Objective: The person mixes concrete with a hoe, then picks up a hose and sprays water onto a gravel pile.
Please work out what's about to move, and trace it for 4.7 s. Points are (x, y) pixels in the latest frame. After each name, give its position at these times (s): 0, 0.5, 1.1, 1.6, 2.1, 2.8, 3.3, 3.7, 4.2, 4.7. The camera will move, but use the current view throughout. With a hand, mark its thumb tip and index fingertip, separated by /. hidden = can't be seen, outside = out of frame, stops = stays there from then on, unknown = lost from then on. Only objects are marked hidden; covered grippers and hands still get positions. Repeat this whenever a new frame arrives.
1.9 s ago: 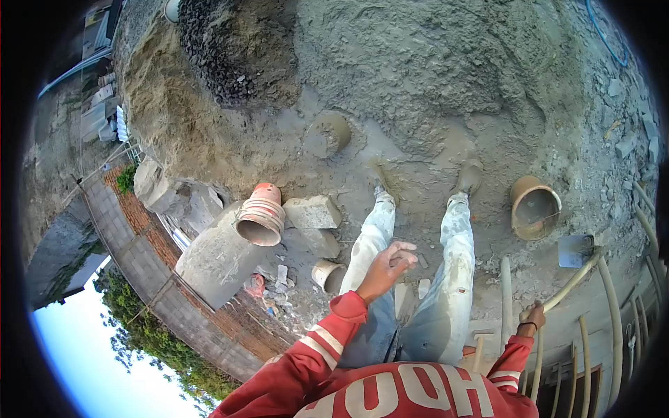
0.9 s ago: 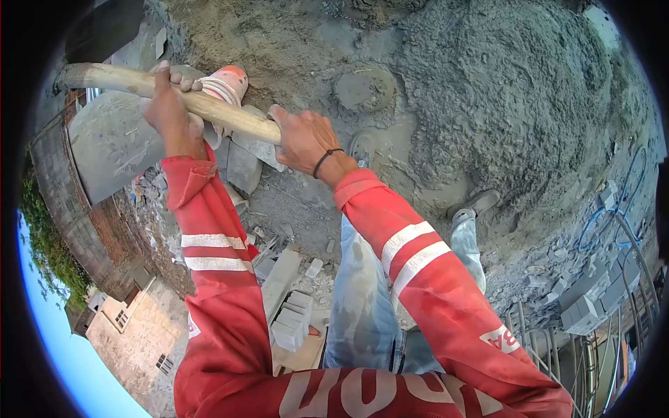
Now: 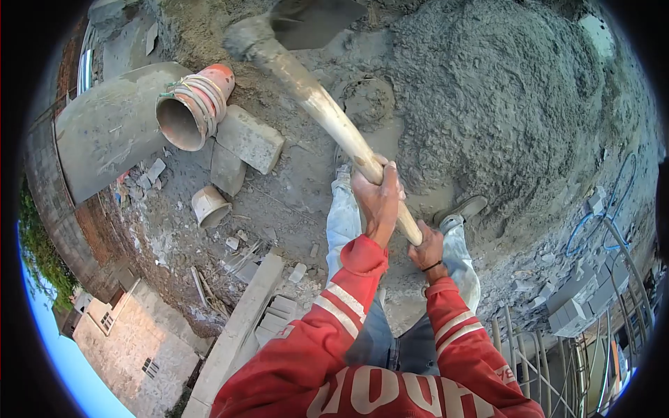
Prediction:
wooden-handled hoe: (319, 104) (386, 132) (279, 117) (394, 164) (279, 131) (335, 132) (298, 82) (380, 104) (476, 161) (302, 62)
left hand: (393, 163)/(385, 160) (413, 157)/(406, 157) (332, 123)/(330, 127) (431, 194)/(425, 198) (321, 129)/(319, 133) (376, 158)/(370, 161) (316, 92)/(309, 97) (400, 104)/(400, 107) (505, 162)/(504, 168) (320, 62)/(318, 66)
right hand: (413, 240)/(415, 226) (437, 232)/(438, 222) (396, 189)/(396, 176) (460, 265)/(461, 253) (394, 184)/(394, 173) (422, 233)/(422, 217) (353, 141)/(359, 135) (448, 155)/(451, 146) (548, 256)/(548, 244) (363, 107)/(364, 98)

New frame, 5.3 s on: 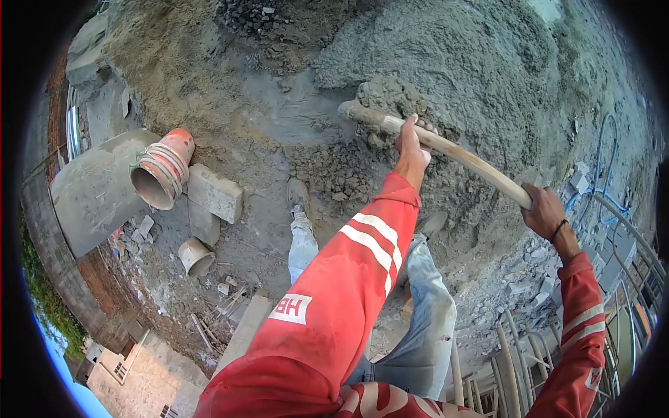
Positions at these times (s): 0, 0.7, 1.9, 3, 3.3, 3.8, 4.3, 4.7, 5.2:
wooden-handled hoe: (429, 140) (194, 169) (399, 174) (211, 195) (242, 206) (398, 202) (378, 239) (247, 277) (289, 278)
left hand: (416, 115)/(416, 120) (199, 163)/(201, 167) (378, 148)/(379, 154) (230, 193)/(232, 198) (262, 201)/(265, 205) (371, 180)/(373, 186) (372, 232)/(376, 235) (250, 268)/(251, 269) (296, 264)/(298, 265)
right hand: (528, 206)/(526, 191) (275, 224)/(272, 210) (505, 223)/(500, 204) (240, 250)/(243, 236) (289, 255)/(291, 238) (496, 221)/(485, 205) (492, 274)/(485, 265) (288, 291)/(283, 282) (331, 277)/(329, 269)

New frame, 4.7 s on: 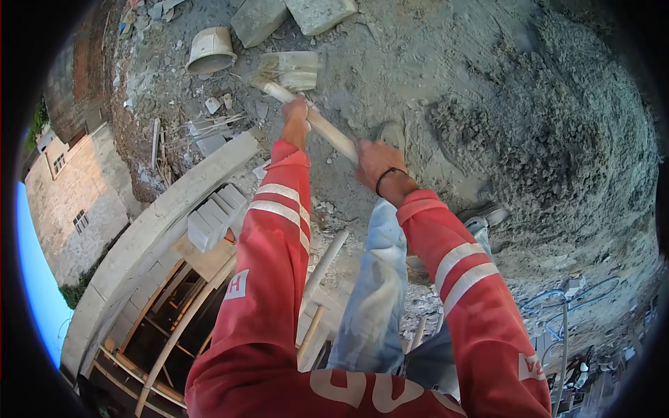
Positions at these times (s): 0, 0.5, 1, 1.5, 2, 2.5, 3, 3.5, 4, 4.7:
wooden-handled hoe: (298, 104) (367, 149) (582, 228) (592, 270) (650, 165) (596, 154) (584, 295) (527, 310) (601, 246) (622, 250)
left hand: (301, 96)/(301, 99) (376, 137)/(376, 139) (574, 193)/(570, 196) (605, 280)/(599, 285) (654, 189)/(653, 180) (583, 155)/(582, 140) (566, 310)/(562, 293) (519, 310)/(522, 299) (621, 208)/(620, 198) (611, 185)/(612, 180)
right hand: (363, 169)/(362, 150) (445, 199)/(445, 186) (603, 297)/(607, 283) (553, 361)/(562, 355) (580, 215)/(584, 214) (546, 190)/(547, 190) (581, 298)/(576, 297) (526, 299)/(523, 297) (594, 227)/(591, 226) (633, 240)/(626, 238)

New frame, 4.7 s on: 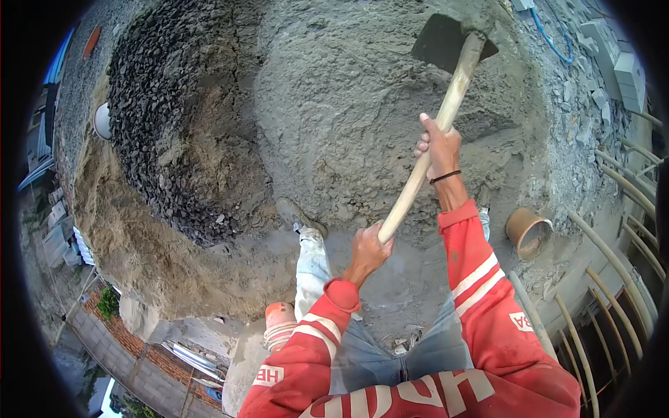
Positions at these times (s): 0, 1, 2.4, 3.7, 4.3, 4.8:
wooden-handled hoe: (450, 110) (423, 105) (452, 225) (430, 189) (430, 60) (346, 215)
left hand: (390, 234)/(386, 226) (409, 236)/(405, 233) (432, 235)/(431, 236) (381, 171)/(382, 177) (438, 41)/(430, 39) (374, 231)/(368, 229)
right hand: (425, 116)/(430, 126) (398, 125)/(407, 134) (470, 172)/(473, 184) (537, 182)/(527, 192) (439, 197)/(445, 188) (404, 315)/(408, 301)

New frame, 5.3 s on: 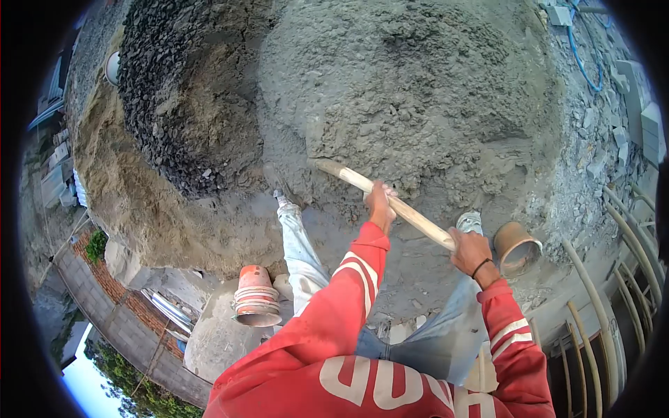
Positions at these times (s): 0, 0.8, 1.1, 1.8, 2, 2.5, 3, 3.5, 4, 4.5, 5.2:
wooden-handled hoe: (376, 192) (394, 70) (426, 53) (517, 75) (467, 118) (453, 52) (453, 89) (315, 69) (385, 102) (405, 221) (528, 66)
left hand: (381, 179)/(378, 183) (410, 75)/(406, 76) (424, 54)/(421, 56) (537, 88)/(529, 80) (462, 123)/(453, 120) (492, 97)/(469, 69) (444, 90)/(435, 85) (372, 99)/(348, 84) (387, 90)/(384, 95) (416, 208)/(412, 207) (518, 84)/(509, 65)
right hand: (456, 250)/(454, 237) (412, 209)/(421, 188) (421, 176)/(427, 160) (465, 187)/(475, 177) (424, 219)/(430, 214) (422, 206)/(430, 195) (432, 193)/(437, 188) (365, 238)/(372, 222) (419, 219)/(427, 204) (449, 332)/(452, 320) (492, 108)/(496, 111)

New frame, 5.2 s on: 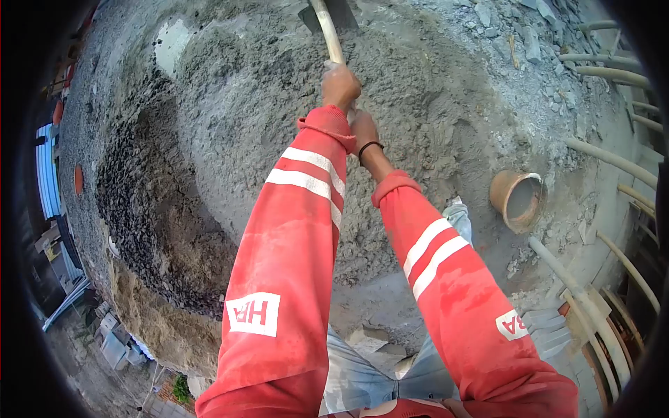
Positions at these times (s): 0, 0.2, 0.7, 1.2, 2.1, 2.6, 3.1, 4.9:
wooden-handled hoe: (336, 54) (344, 111) (286, 239) (222, 214) (274, 227) (334, 329) (298, 263) (323, 239)
left hand: (349, 75)/(328, 69) (357, 112)/(345, 110) (297, 232)/(297, 233) (228, 202)/(229, 207) (283, 223)/(283, 225) (343, 318)/(345, 319) (291, 261)/(293, 262) (343, 225)/(343, 227)
right hand: (333, 126)/(348, 120) (357, 216)/(366, 203) (349, 327)/(352, 310) (285, 268)/(283, 254) (366, 295)/(364, 281) (312, 306)/(321, 306) (323, 184)/(323, 201) (231, 191)/(244, 210)

